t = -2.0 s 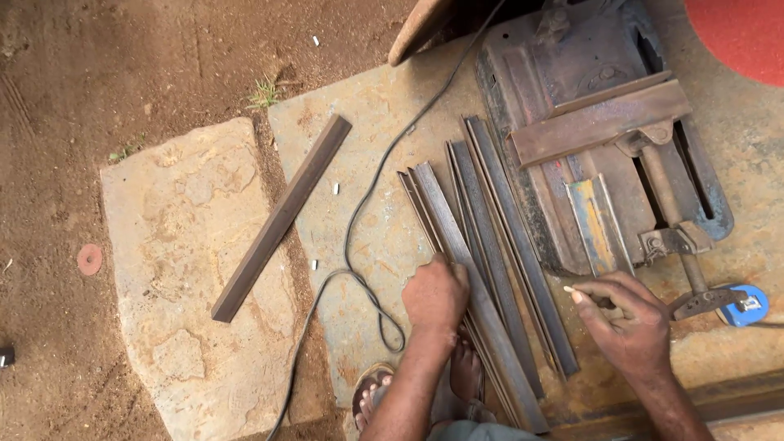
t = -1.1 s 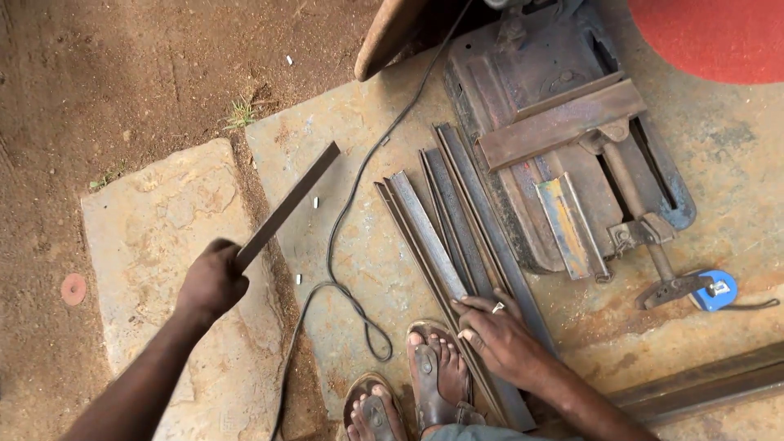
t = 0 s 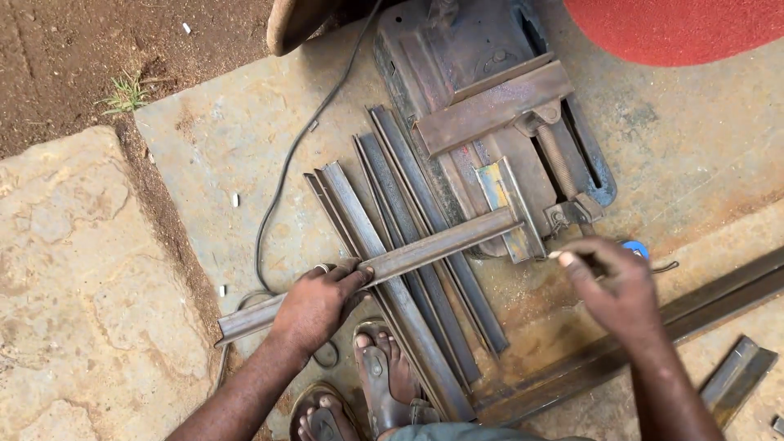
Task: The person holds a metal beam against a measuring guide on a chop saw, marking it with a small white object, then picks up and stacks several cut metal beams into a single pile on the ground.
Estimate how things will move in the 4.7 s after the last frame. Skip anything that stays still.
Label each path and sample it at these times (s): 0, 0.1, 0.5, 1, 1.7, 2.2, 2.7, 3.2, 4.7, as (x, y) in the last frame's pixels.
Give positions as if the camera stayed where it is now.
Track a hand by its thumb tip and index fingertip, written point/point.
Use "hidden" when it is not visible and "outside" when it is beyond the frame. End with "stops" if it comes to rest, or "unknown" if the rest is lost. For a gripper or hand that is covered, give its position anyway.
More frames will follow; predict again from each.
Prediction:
rusty angle iron beam: (371, 271) (372, 267) (373, 270) (373, 272) (373, 272) (345, 152) (345, 260) (375, 256) (379, 252)
small white chalk piece: (554, 255) (565, 227) (535, 207) (499, 213) (501, 208) (585, 226) (575, 229) (558, 238) hidden
left hand: (359, 295)/(366, 269) (365, 297)/(371, 271) (371, 298)/(373, 273) (373, 299)/(373, 274) (372, 298)/(374, 274) (337, 276)/(330, 219) (297, 238)/(320, 236) (379, 249)/(367, 249) (381, 242)/(374, 244)
right hand: (565, 259)/(560, 248) (579, 233)/(575, 224) (547, 210)/(540, 203) (508, 220)/(503, 208) (508, 209)/(505, 204) (597, 232)/(598, 220) (582, 238)/(581, 226) (569, 249)/(564, 236) (503, 234)/(508, 227)

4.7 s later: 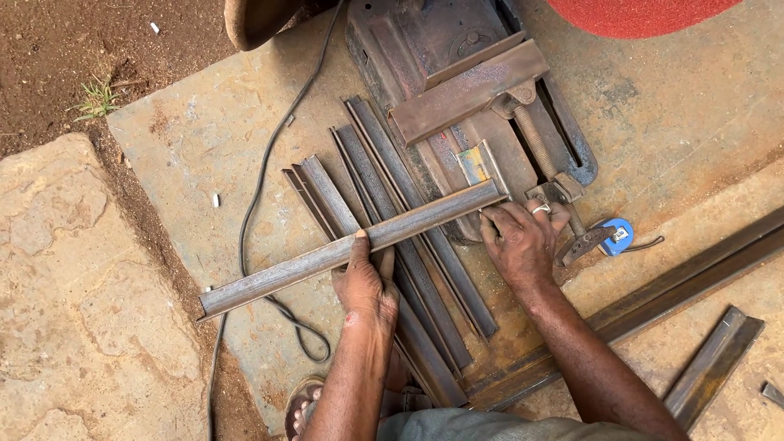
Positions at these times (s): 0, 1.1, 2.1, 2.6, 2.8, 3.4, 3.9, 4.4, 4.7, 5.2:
rusty angle iron beam: (355, 246) (342, 249) (341, 250) (346, 249) (355, 250) (352, 250) (354, 251) (342, 257) (391, 263) (373, 284)
small white chalk piece: hidden (493, 216) (492, 215) (521, 207) (529, 195) (484, 211) (506, 214) hidden hidden hidden
bundle of angle iron beams: (370, 279) (370, 279) (370, 279) (370, 279) (370, 279) (370, 279) (370, 279) (370, 279) (370, 279) (359, 296)
left hand: (360, 235)/(354, 238) (352, 223)/(345, 241) (348, 224)/(344, 245) (354, 233)/(344, 244) (360, 238)/(353, 248) (360, 237)/(356, 247) (361, 235)/(359, 245) (331, 248)/(319, 242) (394, 265)/(385, 277) (355, 269)/(320, 269)
right hand: (483, 221)/(488, 213) (506, 220)/(503, 211) (498, 224)/(500, 216) (530, 217)/(531, 206) (535, 207)/(533, 196) (495, 219)/(494, 211) (517, 222)/(516, 214) (498, 265)/(480, 267) (426, 352)/(428, 280) (399, 339)/(406, 299)

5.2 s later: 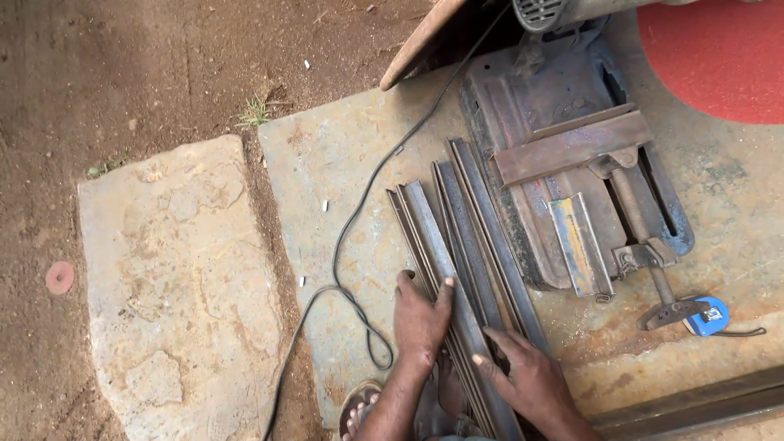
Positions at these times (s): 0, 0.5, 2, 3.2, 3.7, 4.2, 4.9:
rusty angle iron beam: (458, 300) (453, 284) (443, 276) hidden hidden hidden hidden
bundle of angle iron beams: (446, 306) (445, 293) (435, 287) (273, 277) (229, 272) (227, 287) (227, 287)
bundle of angle iron beams: (488, 260) (488, 260) (488, 260) (488, 260) (488, 260) (474, 255) (469, 268)
left hand: (445, 281)/(412, 275) (468, 276)/(424, 281) (415, 285)/(458, 282) (270, 317)/(261, 291) (245, 294)/(224, 290) (415, 285)/(401, 293) (488, 283)/(445, 274)
right hand: (475, 358)/(487, 323) (463, 369)/(489, 321) (460, 394)/(490, 333) (540, 339)/(519, 306) (514, 330)/(519, 308) (501, 331)/(520, 317) (472, 374)/(499, 344)

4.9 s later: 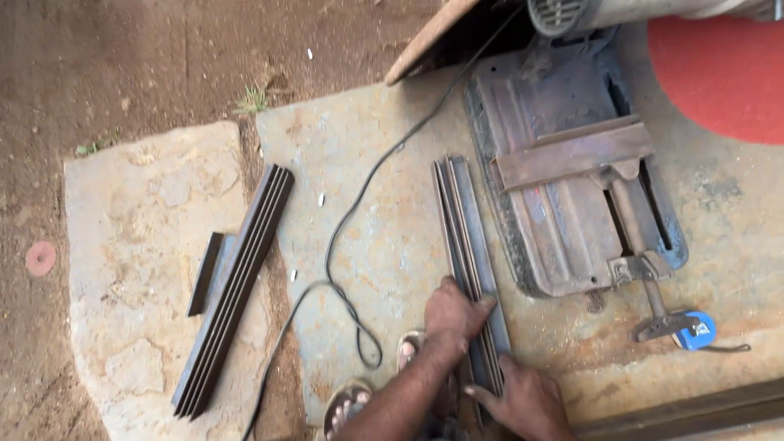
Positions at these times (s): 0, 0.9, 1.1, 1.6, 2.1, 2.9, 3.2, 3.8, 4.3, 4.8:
bundle of angle iron beams: (474, 282) (483, 286) (483, 287) (477, 293) (470, 295) (457, 264) (418, 226) (377, 242) (238, 233) (249, 244)
left hand: (493, 297)/(449, 286) (475, 290)/(451, 286) (470, 291)/(451, 284) (469, 285)/(453, 286) (495, 292)/(447, 294) (469, 287)/(465, 292) (457, 307)/(434, 244) (421, 258)/(408, 252) (211, 171)/(205, 191) (252, 176)/(230, 191)
right hand: (472, 389)/(501, 361) (511, 348)/(516, 312) (516, 344)/(522, 310) (483, 344)/(497, 301) (476, 347)/(481, 310) (469, 387)/(492, 335) (465, 363)/(488, 310) (425, 326)/(438, 270) (512, 328)/(516, 298) (546, 342)/(553, 322)

